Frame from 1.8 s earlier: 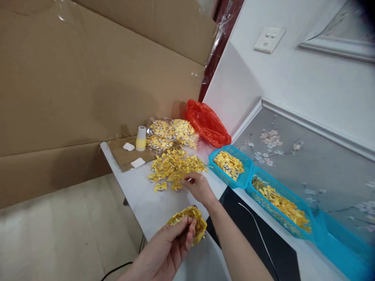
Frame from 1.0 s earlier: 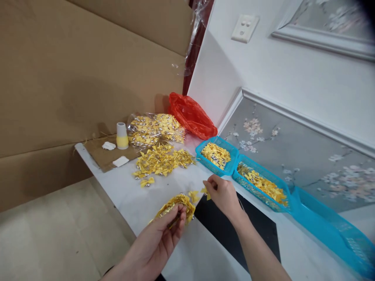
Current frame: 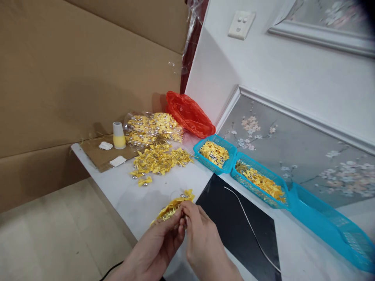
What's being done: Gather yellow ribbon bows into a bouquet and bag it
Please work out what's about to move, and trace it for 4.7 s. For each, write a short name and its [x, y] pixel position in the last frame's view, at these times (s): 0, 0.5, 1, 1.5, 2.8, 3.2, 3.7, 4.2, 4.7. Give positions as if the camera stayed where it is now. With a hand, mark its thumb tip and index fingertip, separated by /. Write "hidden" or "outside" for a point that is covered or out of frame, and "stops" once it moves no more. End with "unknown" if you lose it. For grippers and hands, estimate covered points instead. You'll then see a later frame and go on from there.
bouquet of yellow ribbon bows: [173, 209] [158, 190] [160, 194] [177, 203] [173, 208] [166, 207] [171, 202] [172, 201] [165, 205]
yellow ribbon bow with bell: [189, 195] [189, 195] [195, 196] [205, 215] hidden hidden hidden hidden hidden
yellow ribbon bow with bell: hidden hidden hidden hidden hidden [169, 165] [181, 187] hidden hidden
left hand: [181, 214]/[183, 207] [157, 194]/[162, 186] [159, 198]/[163, 192] [177, 206]/[180, 200] [172, 206]/[175, 204] [165, 211]/[168, 203] [172, 204]/[175, 199] [173, 203]/[175, 194] [167, 207]/[167, 204]
right hand: [186, 222]/[177, 209] [195, 199]/[188, 197] [194, 188]/[192, 193] [207, 198]/[208, 200] [188, 175]/[183, 176] [169, 166]/[166, 167] [183, 180]/[187, 184] [185, 208]/[172, 207] [175, 171]/[170, 170]

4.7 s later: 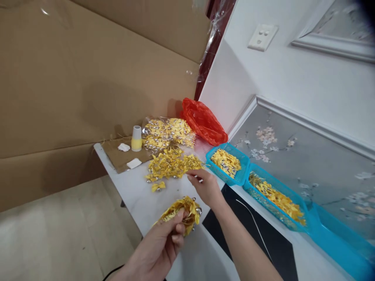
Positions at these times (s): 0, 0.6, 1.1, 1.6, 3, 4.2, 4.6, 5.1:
bouquet of yellow ribbon bows: [182, 212] [184, 212] [187, 210] [187, 208] [181, 212] [173, 206] [177, 207] [178, 208]
yellow ribbon bow with bell: hidden [183, 178] [201, 202] hidden hidden hidden hidden hidden
left hand: [183, 214]/[183, 211] [178, 213]/[181, 208] [189, 214]/[191, 206] [190, 212]/[194, 206] [183, 215]/[184, 209] [179, 208]/[181, 201] [174, 211]/[178, 206] [178, 211]/[181, 205]
right hand: [190, 177]/[185, 175] [191, 173]/[193, 177] [205, 193]/[205, 197] [195, 226]/[189, 212] [191, 180]/[194, 185] [186, 219]/[174, 217] [186, 173]/[181, 170] [193, 173]/[190, 174]

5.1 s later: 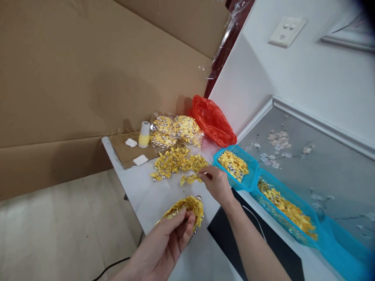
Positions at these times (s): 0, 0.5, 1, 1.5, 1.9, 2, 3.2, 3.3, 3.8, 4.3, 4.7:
bouquet of yellow ribbon bows: [185, 211] [193, 212] [196, 212] [198, 214] [193, 222] [190, 222] [182, 209] [186, 214] [193, 223] [187, 219] [185, 219]
yellow ribbon bow with bell: [190, 180] [220, 197] [228, 193] hidden hidden hidden hidden hidden hidden hidden hidden
left hand: [185, 213]/[188, 207] [193, 213]/[195, 209] [195, 214]/[198, 209] [200, 216]/[203, 210] [208, 231]/[207, 225] [204, 229]/[204, 224] [186, 212]/[189, 206] [190, 214]/[193, 212] [194, 223]/[200, 220] [193, 220]/[196, 216] [190, 222]/[194, 215]
right hand: [201, 174]/[198, 175] [223, 187]/[221, 184] [229, 194]/[226, 199] [210, 230]/[199, 219] [215, 241]/[203, 233] [212, 239]/[201, 236] [229, 211]/[212, 209] [227, 210]/[208, 208] [201, 226]/[199, 225] [200, 223]/[188, 208] [203, 228]/[191, 205]

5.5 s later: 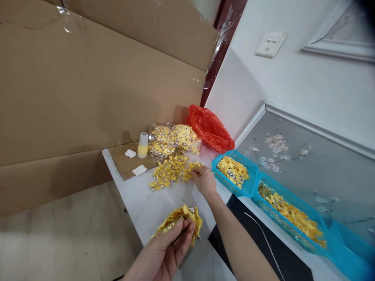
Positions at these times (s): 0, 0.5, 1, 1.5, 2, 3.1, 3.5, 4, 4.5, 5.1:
bouquet of yellow ribbon bows: [180, 222] [186, 223] [191, 224] [189, 224] [188, 224] [191, 219] [187, 223] [189, 224] [186, 219] [185, 219]
yellow ribbon bow with bell: [189, 173] [215, 203] hidden hidden hidden hidden hidden hidden hidden hidden
yellow ribbon bow with bell: hidden hidden hidden hidden [208, 173] [206, 210] hidden hidden hidden hidden
yellow ribbon bow with bell: hidden hidden hidden hidden hidden hidden hidden hidden [194, 183] [199, 207]
left hand: [183, 224]/[185, 216] [186, 226]/[190, 218] [197, 227]/[199, 216] [201, 229]/[203, 221] [184, 229]/[188, 218] [194, 227]/[196, 219] [197, 230]/[196, 221] [188, 226]/[191, 223] [186, 225]/[189, 219] [191, 224]/[192, 217]
right hand: [195, 172]/[191, 172] [219, 192]/[213, 191] [210, 223]/[204, 224] [203, 249]/[194, 224] [217, 178]/[214, 169] [207, 235]/[193, 225] [202, 248]/[188, 229] [201, 179]/[197, 177] [196, 182]/[197, 185] [200, 225]/[194, 227]

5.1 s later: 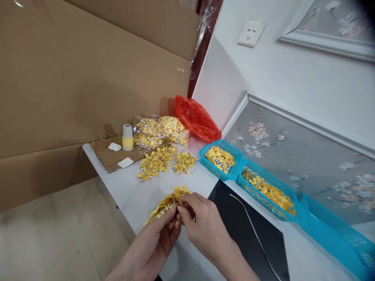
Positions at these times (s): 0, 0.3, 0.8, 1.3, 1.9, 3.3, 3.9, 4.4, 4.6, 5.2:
yellow ribbon bow with bell: hidden hidden hidden [188, 172] [193, 192] hidden hidden hidden hidden hidden
yellow ribbon bow with bell: hidden hidden hidden hidden hidden hidden [175, 169] [177, 166] [182, 175] [180, 194]
right hand: [182, 207]/[177, 210] [185, 215]/[175, 217] [196, 170]/[194, 169] [191, 167]/[192, 172] [205, 191]/[198, 194] [191, 173]/[186, 168] [180, 168]/[176, 169] [176, 162]/[177, 162] [182, 168]/[180, 172] [181, 212]/[176, 205]

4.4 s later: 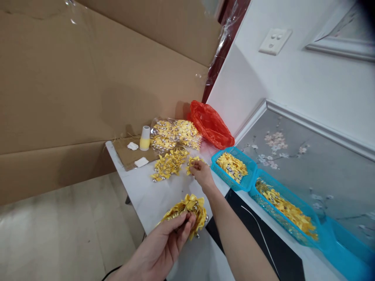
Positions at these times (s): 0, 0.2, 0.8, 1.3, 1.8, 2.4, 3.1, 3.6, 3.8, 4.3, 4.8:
bouquet of yellow ribbon bows: [187, 213] [187, 211] [184, 205] [186, 204] [179, 205] [180, 204] [181, 203] [177, 204] stops
yellow ribbon bow with bell: [190, 169] [196, 178] [194, 198] hidden hidden hidden hidden hidden hidden hidden hidden
yellow ribbon bow with bell: hidden hidden hidden hidden [199, 168] [203, 179] hidden hidden hidden hidden hidden
left hand: [185, 217]/[187, 211] [185, 214]/[188, 209] [187, 210]/[189, 203] [182, 208]/[185, 204] [176, 207]/[179, 201] [181, 207]/[184, 202] [184, 207]/[186, 199] [185, 208]/[186, 201] [181, 207]/[184, 207] [175, 209]/[177, 202] [178, 207]/[180, 204]
right hand: [189, 164]/[190, 164] [196, 171]/[194, 175] [195, 216]/[190, 208] [194, 215]/[186, 215] [199, 165]/[201, 164] [208, 173]/[210, 179] [193, 217]/[185, 213] [192, 216]/[187, 212] [193, 214]/[184, 214] [198, 164]/[197, 165] [199, 167]/[200, 172]

